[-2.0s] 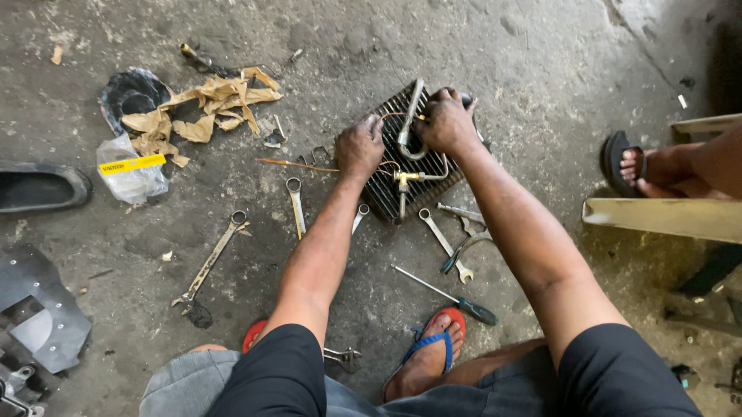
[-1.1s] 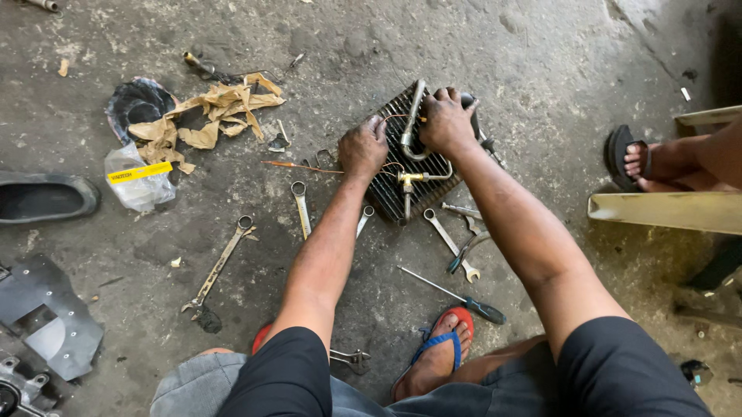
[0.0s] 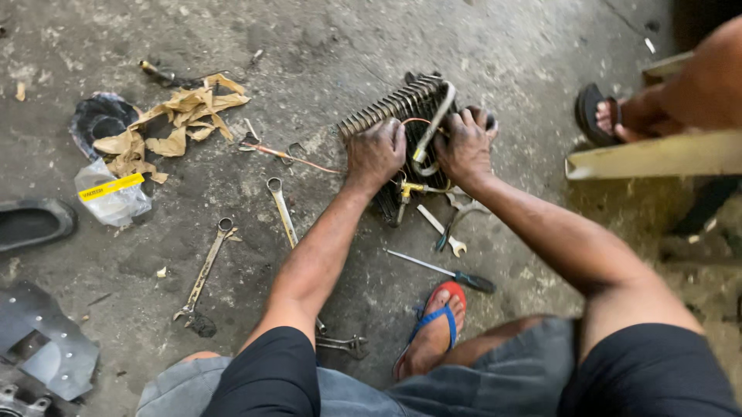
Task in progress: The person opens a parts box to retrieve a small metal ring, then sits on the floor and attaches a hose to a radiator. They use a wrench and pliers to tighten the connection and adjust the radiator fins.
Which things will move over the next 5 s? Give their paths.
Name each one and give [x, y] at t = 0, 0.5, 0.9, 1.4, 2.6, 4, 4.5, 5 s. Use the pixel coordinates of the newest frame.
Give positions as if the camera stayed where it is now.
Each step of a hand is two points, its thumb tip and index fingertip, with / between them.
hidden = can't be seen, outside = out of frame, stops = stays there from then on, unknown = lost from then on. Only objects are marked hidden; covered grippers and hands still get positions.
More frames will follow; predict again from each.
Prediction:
finned radiator core with pipes: [406, 137] [484, 115] [486, 117] [492, 124] [499, 126] [495, 122] [499, 121] [484, 119]
left hand: [401, 126]/[395, 133] [438, 153]/[434, 145] [429, 150]/[425, 144] [424, 159]/[428, 140] [428, 160]/[429, 149] [425, 158]/[430, 146] [428, 155]/[431, 141] [418, 146]/[415, 126]
right hand: [436, 134]/[445, 120] [466, 154]/[484, 129] [465, 156]/[476, 133] [458, 163]/[469, 138] [460, 164]/[477, 136] [456, 163]/[478, 128] [461, 164]/[471, 149] [453, 153]/[460, 135]

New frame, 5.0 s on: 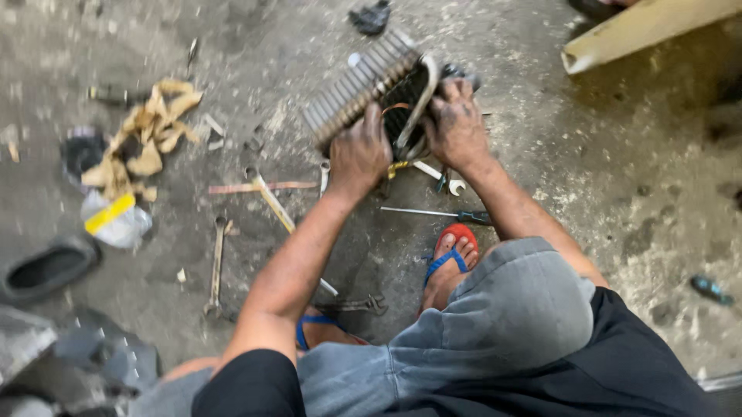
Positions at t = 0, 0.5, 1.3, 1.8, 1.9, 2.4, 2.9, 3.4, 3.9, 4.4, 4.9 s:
finned radiator core with pipes: [377, 102] [325, 177] [292, 288] [292, 288] [292, 288] [292, 288] [292, 288] [358, 107] [332, 100] [234, 119] [264, 136]
adjustable wrench: [352, 306] [352, 306] [352, 306] [352, 306] [352, 306] [352, 306] [365, 296] [462, 189] [455, 223] [477, 65] [393, 48]
left hand: [382, 123]/[373, 103] [271, 191]/[271, 196] [253, 280]/[238, 278] [293, 214]/[275, 213] [300, 208]/[281, 206] [290, 218]/[275, 216] [287, 200]/[273, 199] [352, 37]/[334, 28] [338, 26]/[330, 18] [257, 54]/[216, 51] [324, 61]/[264, 50]
right hand: [426, 121]/[428, 99] [378, 105]/[383, 90] [343, 278]/[332, 266] [366, 228]/[366, 219] [363, 249]/[366, 241] [379, 340]/[363, 337] [391, 320]/[381, 314] [425, 222]/[421, 218] [445, 228]/[427, 211] [462, 94]/[476, 47] [363, 70]/[376, 58]

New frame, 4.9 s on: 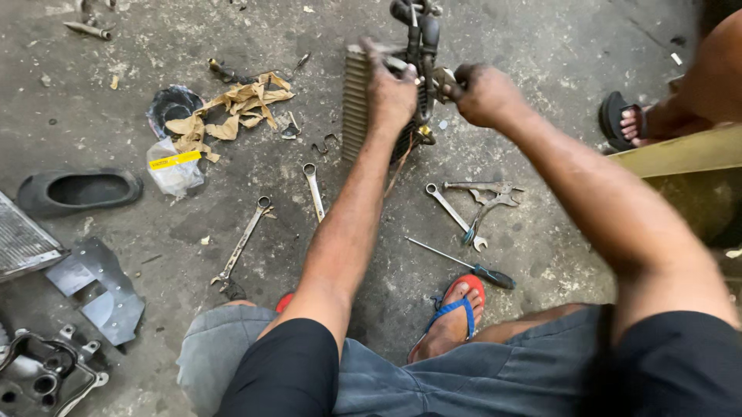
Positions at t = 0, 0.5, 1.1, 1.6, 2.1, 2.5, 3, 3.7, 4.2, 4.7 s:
finned radiator core with pipes: [380, 104] [401, 142] [422, 146] [434, 146] [459, 147] [463, 146] [454, 145] [456, 148] [449, 150] [445, 151]
adjustable wrench: [454, 86] [482, 117] [497, 130] [498, 137] [470, 128] [470, 126] [465, 138] [472, 126] [464, 119] [453, 132]
left hand: [409, 72]/[360, 48] [429, 112]/[409, 94] [435, 89]/[423, 79] [443, 91]/[427, 82] [429, 85]/[418, 79] [428, 84]/[416, 77] [412, 81]/[403, 77] stops
right hand: [443, 89]/[454, 84] [446, 115]/[457, 107] [449, 129]/[465, 127] [454, 134]/[464, 129] [447, 133]/[461, 126] [440, 132]/[459, 127] [462, 144]/[464, 133] [468, 140]/[470, 145] [461, 136]/[469, 141] [451, 136]/[452, 133]

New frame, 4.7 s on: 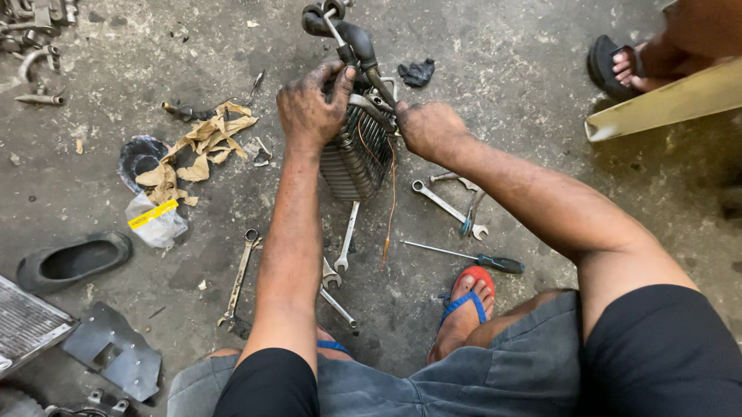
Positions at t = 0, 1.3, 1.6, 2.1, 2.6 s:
adjustable wrench: [397, 114] [412, 123] [408, 114] [409, 122] [423, 122]
left hand: [353, 70]/[341, 66] [357, 78]/[349, 73] [359, 78]/[352, 70] [363, 82]/[359, 77] [357, 75]/[353, 77]
right hand: [407, 117]/[408, 113] [422, 128]/[424, 120] [423, 123]/[430, 125] [422, 130]/[425, 127] [432, 130]/[438, 130]

